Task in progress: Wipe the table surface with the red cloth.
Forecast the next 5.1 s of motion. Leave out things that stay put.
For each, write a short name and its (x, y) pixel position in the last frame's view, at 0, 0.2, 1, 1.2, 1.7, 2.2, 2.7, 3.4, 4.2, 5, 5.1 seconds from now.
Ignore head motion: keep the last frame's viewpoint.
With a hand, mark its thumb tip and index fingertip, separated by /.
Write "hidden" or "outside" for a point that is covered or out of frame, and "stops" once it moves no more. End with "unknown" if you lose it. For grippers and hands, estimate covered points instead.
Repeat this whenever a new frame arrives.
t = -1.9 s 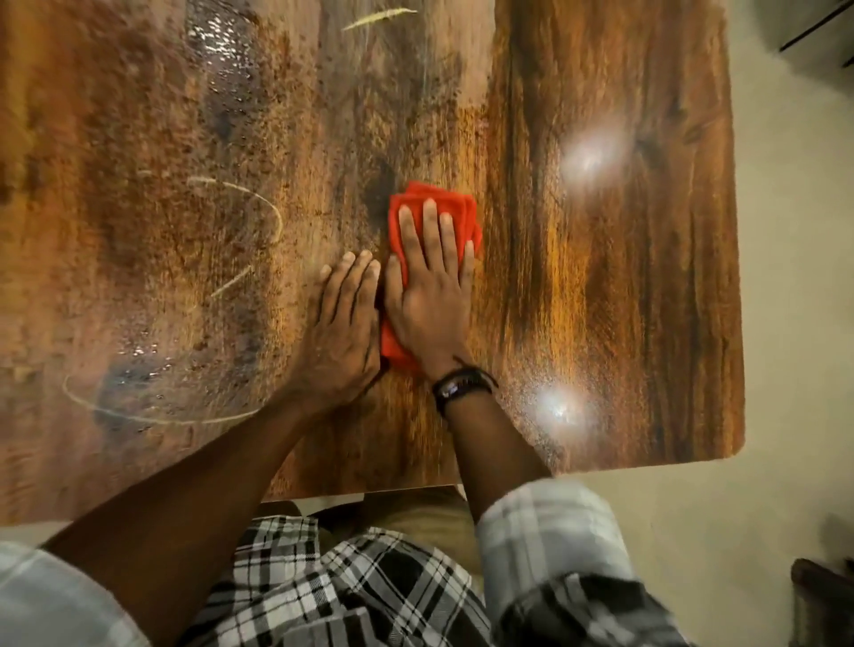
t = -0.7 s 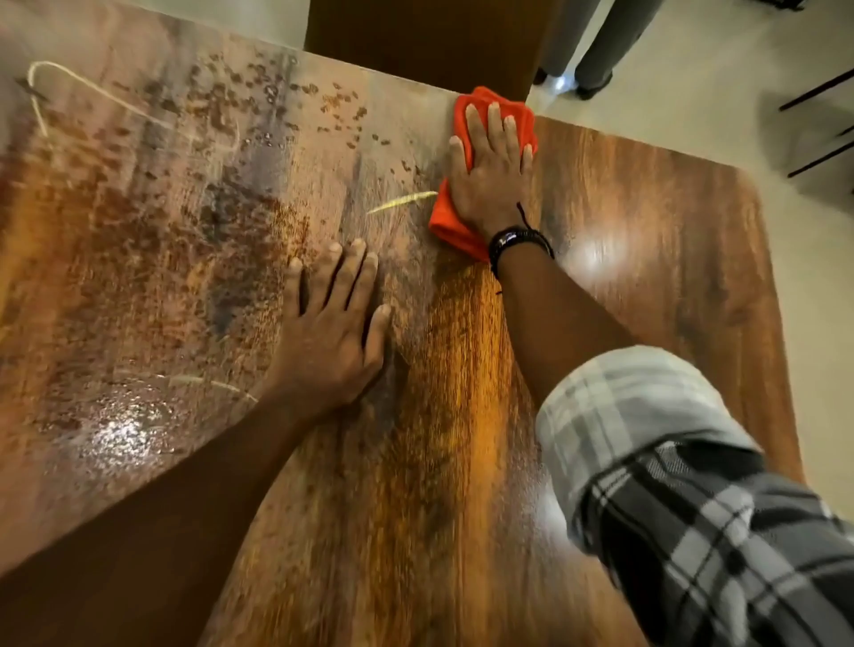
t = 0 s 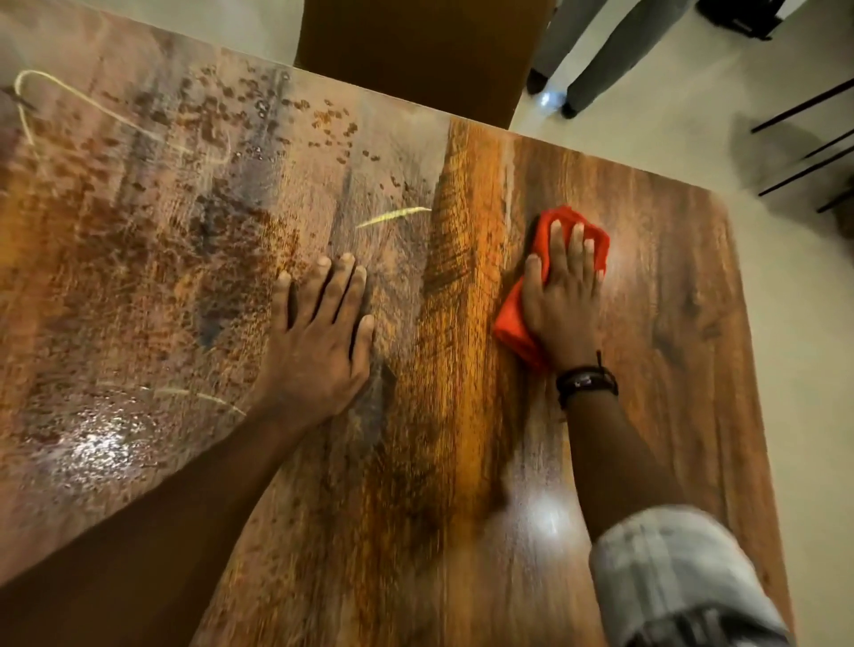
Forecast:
red cloth: (554, 284) (520, 191) (419, 241) (418, 146) (435, 274) (400, 208) (400, 481) (360, 419) (362, 396) (326, 517) (323, 479)
left hand: (364, 319)/(352, 270) (364, 321)/(354, 271) (350, 329)/(343, 271) (352, 328)/(340, 266) (344, 325)/(328, 262) (342, 321)/(328, 268) (281, 464)/(287, 402) (285, 477)/(290, 411) (284, 474)/(289, 407) (225, 502)/(247, 436) (176, 541)/(201, 471)
right hand: (534, 262)/(559, 226) (502, 160)/(527, 132) (391, 218)/(402, 175) (391, 120)/(406, 85) (413, 266)/(414, 216) (370, 194)/(378, 148) (365, 463)/(379, 402) (321, 411)/(336, 353) (326, 384)/(344, 328) (282, 494)/(318, 430) (278, 463)/(315, 399)

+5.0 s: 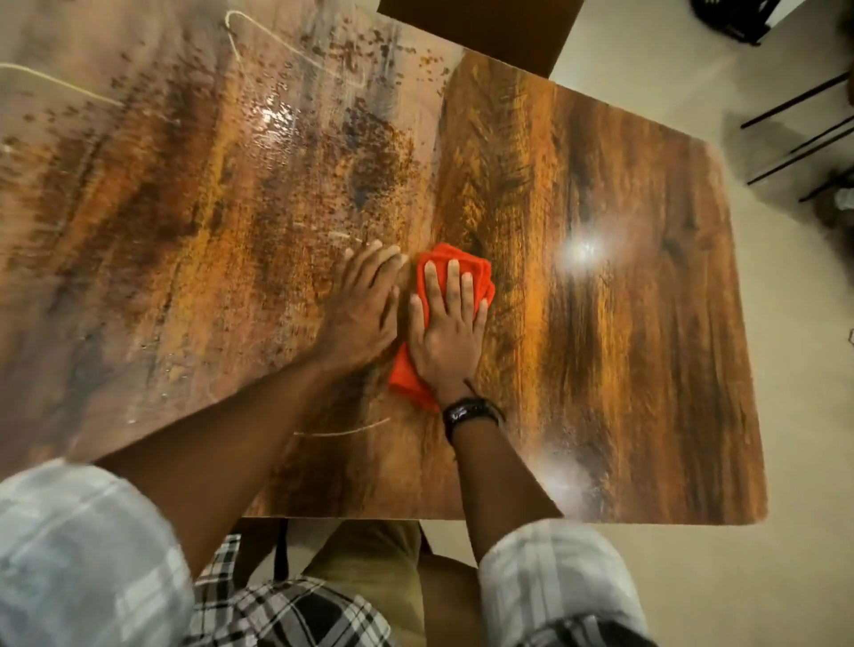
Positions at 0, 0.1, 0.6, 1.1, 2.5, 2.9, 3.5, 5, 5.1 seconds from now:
red cloth: (443, 324) (439, 301) (464, 467) (361, 463) (419, 179) (452, 81) (399, 85) (367, 244) (376, 199)
left hand: (391, 291)/(396, 260) (363, 310)/(371, 276) (317, 338)/(315, 300) (313, 337)/(314, 302) (331, 183)/(321, 153) (329, 184)/(322, 155) (328, 182)/(324, 154) (321, 188)/(323, 157) (320, 188)/(321, 158)
right hand: (418, 300)/(435, 268) (416, 279)/(432, 249) (445, 452)/(467, 410) (329, 452)/(358, 404) (391, 155)/(412, 125) (433, 53)/(456, 35) (376, 60)/(390, 35) (346, 218)/(357, 185) (354, 170)/(368, 142)

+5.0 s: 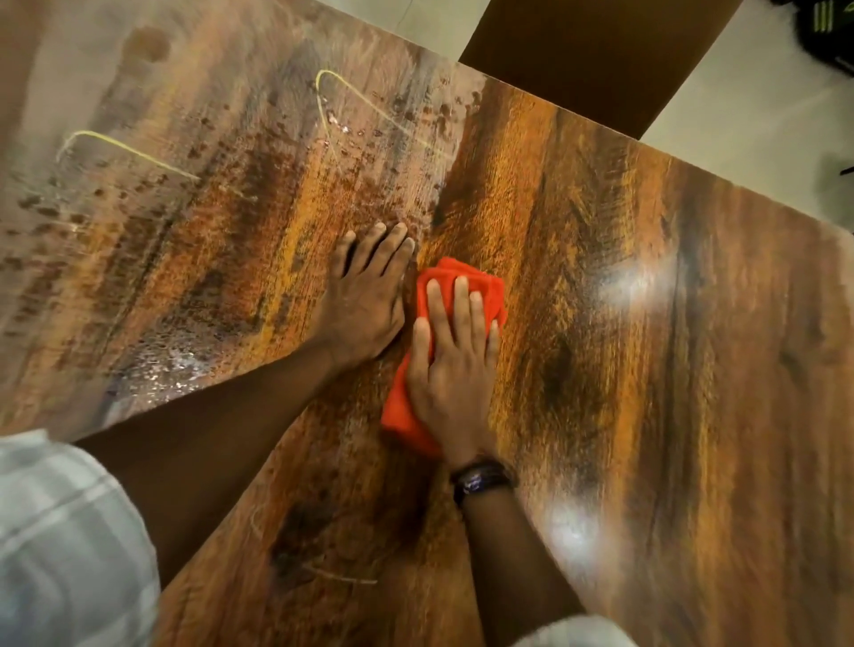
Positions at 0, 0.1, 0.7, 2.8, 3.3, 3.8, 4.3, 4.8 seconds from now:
red cloth: (444, 355) (457, 297) (402, 503) hidden (275, 591) (391, 318) (413, 197) (497, 223)
left hand: (399, 285)/(402, 242) (398, 285)/(401, 243) (301, 469)/(307, 409) unknown
right hand: (425, 326)/(440, 284) (438, 265)/(456, 230) (363, 489)/(399, 434) unknown

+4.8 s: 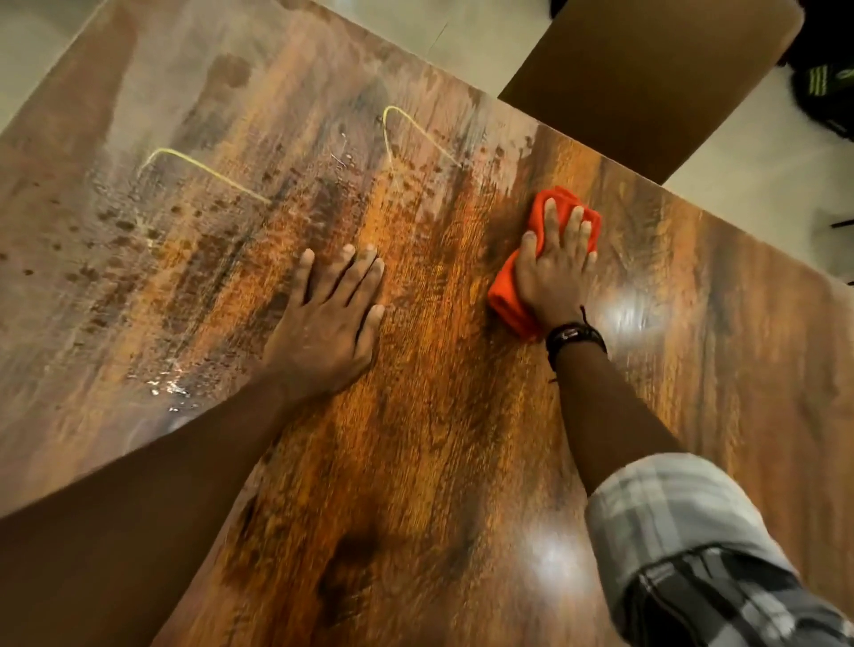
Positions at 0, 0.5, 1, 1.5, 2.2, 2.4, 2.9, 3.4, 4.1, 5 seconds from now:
red cloth: (544, 263) (470, 169) (521, 209) (426, 190) (416, 142) (397, 247) (414, 340) (394, 384) (360, 382) (271, 579)
left hand: (377, 308)/(373, 261) (377, 308)/(373, 260) (376, 309)/(375, 261) (346, 292)/(338, 240) (347, 300)/(340, 247) (331, 276)/(327, 241) (197, 420)/(209, 362) (199, 420)/(207, 359) (193, 418)/(205, 359) (172, 410)/(192, 362)
right hand: (530, 236)/(553, 204) (448, 140)/(471, 107) (503, 185)/(525, 152) (397, 169)/(405, 132) (390, 116)/(405, 82) (365, 225)/(383, 184) (384, 320)/(413, 276) (366, 368)/(396, 319) (325, 361)/(364, 318) (231, 553)/(291, 495)

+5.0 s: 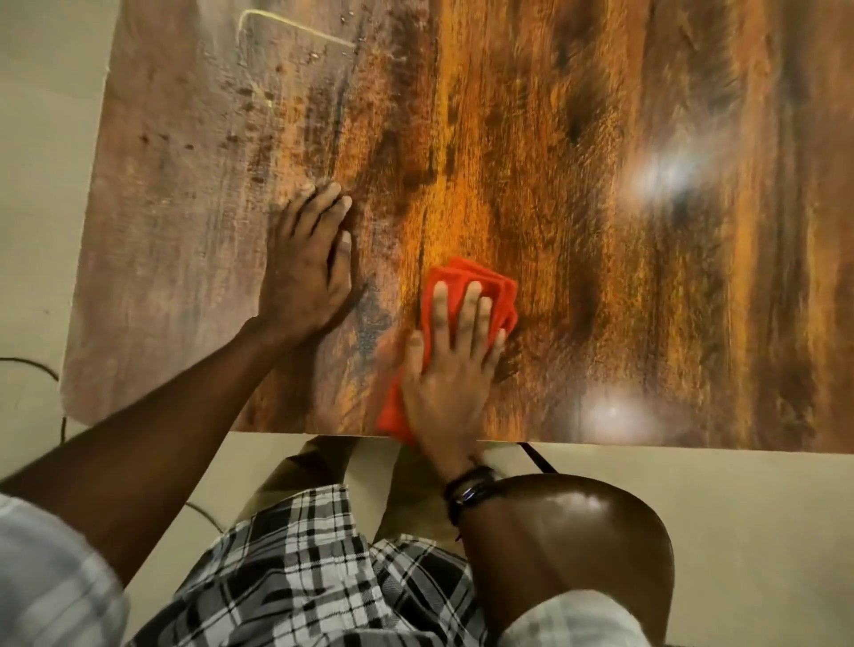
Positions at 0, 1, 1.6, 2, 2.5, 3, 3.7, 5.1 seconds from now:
red cloth: (451, 350) (344, 372) (404, 20) outside outside (361, 138) (342, 71) (341, 148)
left hand: (343, 233)/(341, 198) (281, 156)/(276, 137) (284, 71)/(264, 19) (280, 67)/(260, 23) (281, 62)/(264, 23) (277, 62)/(263, 25) (274, 67)/(264, 25) (270, 63)/(269, 34)
right hand: (417, 335)/(447, 290) (304, 372)/(316, 315) outside outside outside (331, 128)/(336, 72) (301, 53)/outside (305, 130)/(326, 79)

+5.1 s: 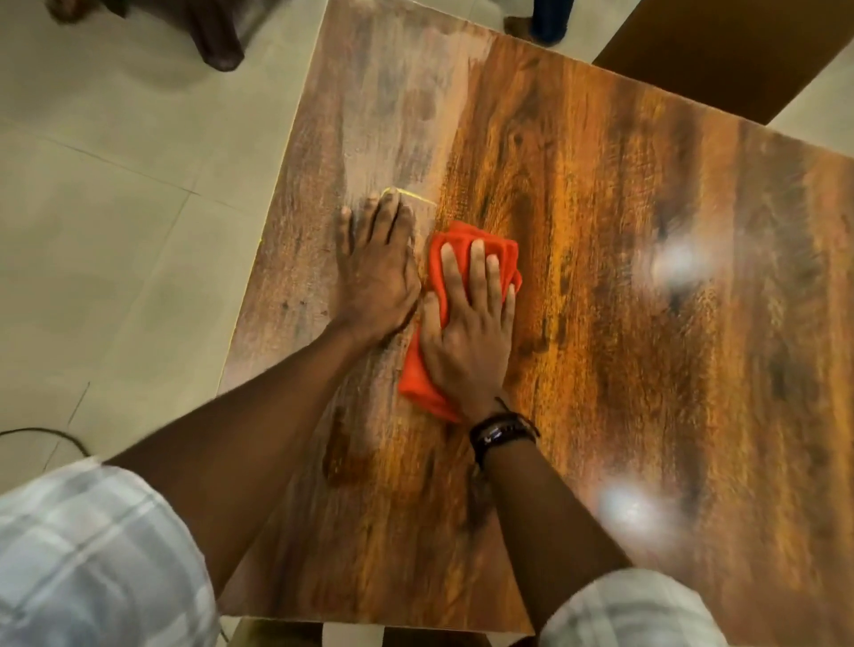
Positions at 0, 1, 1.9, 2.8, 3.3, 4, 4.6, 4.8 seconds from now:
red cloth: (462, 317) (422, 419) (435, 569) (233, 534) (398, 391) (415, 230) (493, 90) (403, 46)
left hand: (411, 246)/(403, 210) (230, 327)/(232, 341) (226, 323)/(234, 345) (80, 359)/(148, 382) (267, 302)/(251, 271) (273, 268)/(259, 265) (278, 176)/(287, 208) (278, 174)/(289, 210)
right hand: (431, 301)/(453, 254) (393, 400)/(409, 347) (403, 559)/(431, 497) (186, 560)/(164, 495) (369, 388)/(374, 331) (381, 220)/(394, 171) (471, 60)/(491, 26) (373, 12)/outside

